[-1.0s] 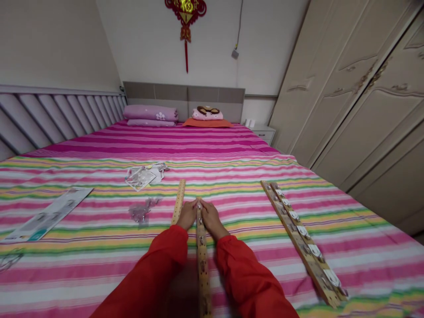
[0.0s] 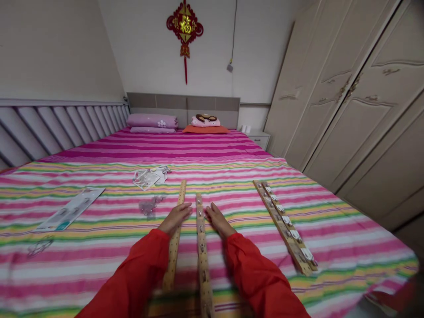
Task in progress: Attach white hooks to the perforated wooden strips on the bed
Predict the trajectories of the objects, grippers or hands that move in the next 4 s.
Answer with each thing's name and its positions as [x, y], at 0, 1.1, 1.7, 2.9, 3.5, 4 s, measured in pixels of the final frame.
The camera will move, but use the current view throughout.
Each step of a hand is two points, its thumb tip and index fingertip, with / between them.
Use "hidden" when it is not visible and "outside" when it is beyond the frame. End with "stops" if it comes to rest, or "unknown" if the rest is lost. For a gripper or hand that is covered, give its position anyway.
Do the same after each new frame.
perforated wooden strip: [202, 246] [203, 245] [220, 235] [268, 223] stops
clear adhesive hook: [199, 202] [199, 205] [210, 193] [253, 189] [249, 188] [249, 188]
left hand: [193, 207]/[193, 204] [157, 231]/[160, 227] stops
right hand: [207, 205]/[206, 201] outside/[204, 312] [237, 310]/[234, 297] [286, 265]/[282, 259] [223, 285]/[220, 289] [165, 277]/[168, 284]

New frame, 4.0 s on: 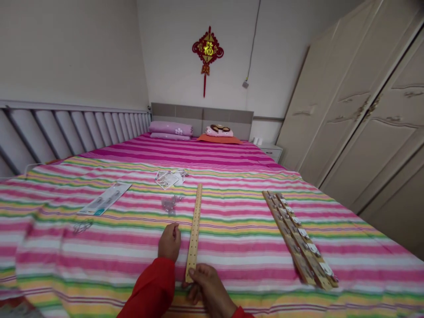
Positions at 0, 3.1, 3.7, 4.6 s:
perforated wooden strip: [195, 229] [211, 238] stops
clear adhesive hook: hidden [175, 220] [192, 243] [211, 283]
left hand: [177, 228]/[179, 225] [172, 223]/[169, 224] [186, 252]/[185, 248] [207, 285]/[198, 285]

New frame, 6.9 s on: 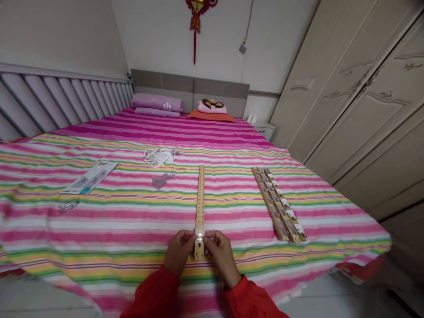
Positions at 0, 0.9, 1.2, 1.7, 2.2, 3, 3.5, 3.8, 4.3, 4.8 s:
clear adhesive hook: hidden hidden hidden hidden hidden [161, 195] [171, 201] [183, 210] [187, 211] [199, 213]
clear adhesive hook: hidden hidden hidden hidden hidden hidden [167, 199] [176, 204] [175, 202] [172, 202]
left hand: [199, 234]/[194, 236] [201, 227]/[199, 235] [203, 226]/[196, 237] [199, 222]/[195, 236] [156, 191]/[158, 186] [161, 197]/[159, 195] [167, 202]/[169, 196] [175, 204]/[177, 197] [175, 201]/[174, 198] [175, 200]/[177, 197]
right hand: [202, 236]/[204, 237] [202, 237]/[201, 248] [202, 239]/[201, 250] [204, 242]/[204, 250] [212, 238]/[209, 250] [218, 229]/[215, 238] [206, 216]/[205, 220] [184, 211]/[187, 203] [190, 205]/[191, 208] [205, 210]/[206, 213]

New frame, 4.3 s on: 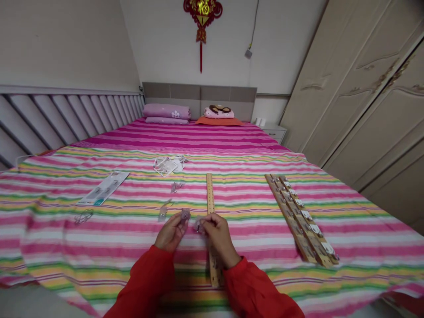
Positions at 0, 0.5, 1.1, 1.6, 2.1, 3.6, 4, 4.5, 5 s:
clear adhesive hook: [199, 227] [211, 229] [215, 235] [219, 238] [215, 234] stops
left hand: [185, 214]/[184, 211] [185, 212]/[187, 209] [215, 237]/[213, 234] [217, 237]/[213, 234] [215, 232]/[210, 232] [211, 234]/[213, 223] [211, 235]/[213, 222] [200, 228]/[200, 219] [184, 220]/[180, 207]
right hand: [202, 220]/[202, 224] [217, 227]/[219, 229] [221, 236]/[223, 238] [222, 229]/[221, 225] [217, 224]/[218, 223] [214, 225]/[217, 220] [214, 221]/[218, 221] [218, 219]/[219, 222] [220, 219]/[220, 223]

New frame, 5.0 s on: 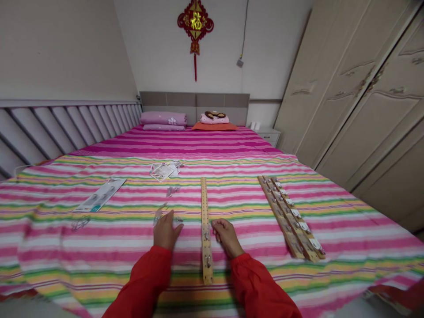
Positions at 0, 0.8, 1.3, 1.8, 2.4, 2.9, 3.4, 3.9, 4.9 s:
clear adhesive hook: [177, 219] [193, 219] [204, 212] [206, 214] [206, 215] [206, 217] [205, 217] [205, 217] hidden
left hand: [179, 223]/[175, 211] [192, 211]/[186, 200] [205, 206]/[200, 199] [206, 213]/[203, 212] [205, 215]/[203, 214] [204, 216]/[202, 213] [204, 217]/[206, 212] [203, 218]/[204, 209] [163, 222]/[159, 219]
right hand: [213, 220]/[213, 225] [209, 219]/[208, 218] [209, 214]/[208, 213] [209, 215]/[210, 215] [208, 216]/[209, 216] [207, 216]/[211, 216] [208, 219]/[202, 210] [207, 216]/[204, 208] unknown

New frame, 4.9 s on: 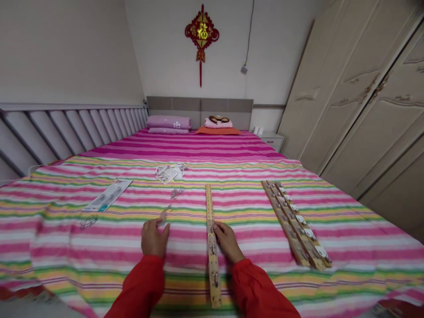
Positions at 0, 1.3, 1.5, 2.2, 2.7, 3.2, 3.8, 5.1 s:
clear adhesive hook: [162, 219] [208, 216] [210, 216] [210, 209] [210, 212] [210, 212] [210, 214] [210, 216]
left hand: [167, 224]/[164, 221] [207, 219]/[204, 219] [209, 217]/[207, 217] [209, 206]/[207, 206] [209, 210]/[207, 211] [209, 210]/[207, 211] [209, 213]/[209, 208] [208, 217]/[211, 214]

